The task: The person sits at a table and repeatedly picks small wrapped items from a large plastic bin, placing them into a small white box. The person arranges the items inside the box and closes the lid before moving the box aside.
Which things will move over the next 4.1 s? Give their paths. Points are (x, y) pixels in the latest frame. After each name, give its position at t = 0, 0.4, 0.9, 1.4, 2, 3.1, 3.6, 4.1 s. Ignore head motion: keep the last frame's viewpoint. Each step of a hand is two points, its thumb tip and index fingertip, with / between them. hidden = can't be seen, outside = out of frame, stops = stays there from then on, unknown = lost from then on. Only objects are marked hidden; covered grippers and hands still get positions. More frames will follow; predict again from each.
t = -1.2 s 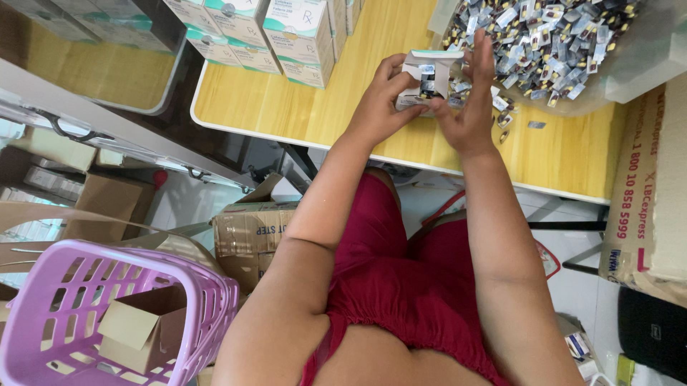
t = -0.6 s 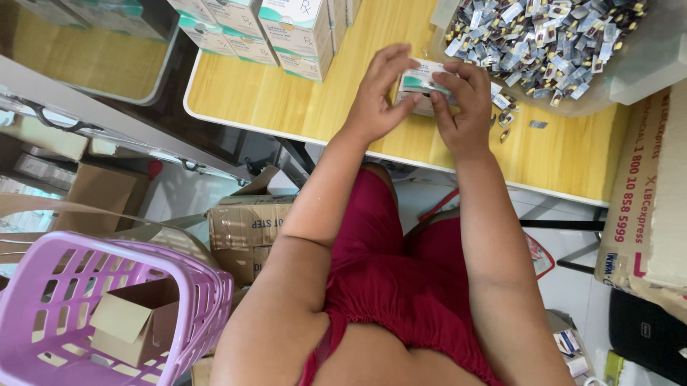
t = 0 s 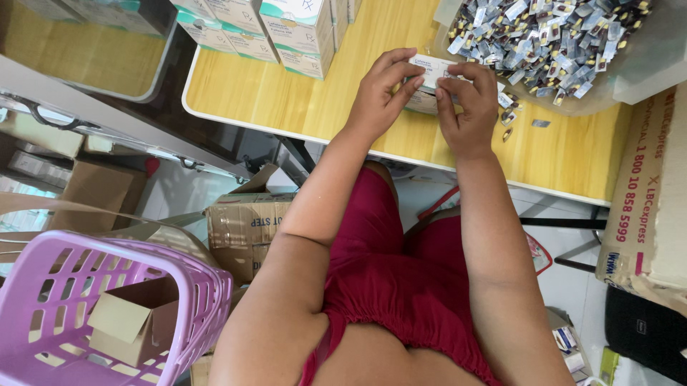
small white and teal medicine box: (432, 81) (432, 80) (433, 81) (432, 84) (386, 54) outside outside outside
large brown cardboard carton: (651, 193) (651, 193) (651, 193) (651, 193) (651, 193) (651, 193) (651, 193) outside
left hand: (420, 81)/(421, 71) (419, 80)/(421, 71) (418, 85)/(420, 79) (424, 108)/(424, 96) (378, 80)/(391, 56) outside (630, 170)/(653, 75) outside
right hand: (438, 89)/(442, 84) (438, 89)/(441, 84) (437, 103)/(444, 91) (434, 104)/(438, 100) (458, 93)/(463, 85) (452, 95)/(460, 97) outside outside

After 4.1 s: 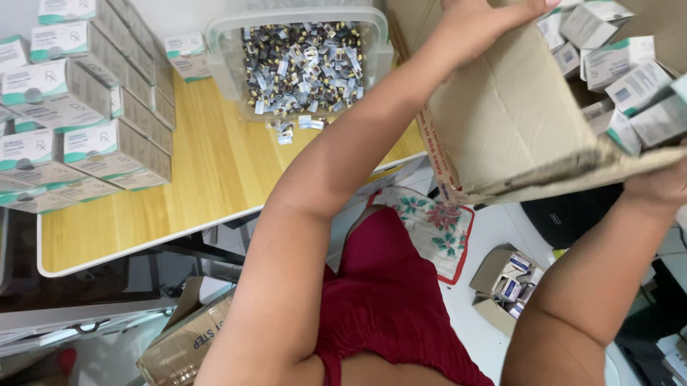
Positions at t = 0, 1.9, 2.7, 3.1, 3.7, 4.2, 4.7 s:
large brown cardboard carton: (553, 102) (543, 77) (519, 102) (510, 118) (476, 110) (420, 91) (420, 91)
white and teal box with open flaps: hidden (588, 82) (588, 82) (561, 111) hidden hidden (405, 105)
left hand: (545, 7)/outside (460, 43)/(457, 20) (431, 97)/(444, 94) (407, 116)/(428, 101) (433, 147)/(460, 108) (469, 165)/(486, 147) (506, 209)/(531, 205)
right hand: outside/(668, 93) (468, 103)/(466, 94) (593, 122)/(647, 96) (549, 122)/(626, 104) unknown

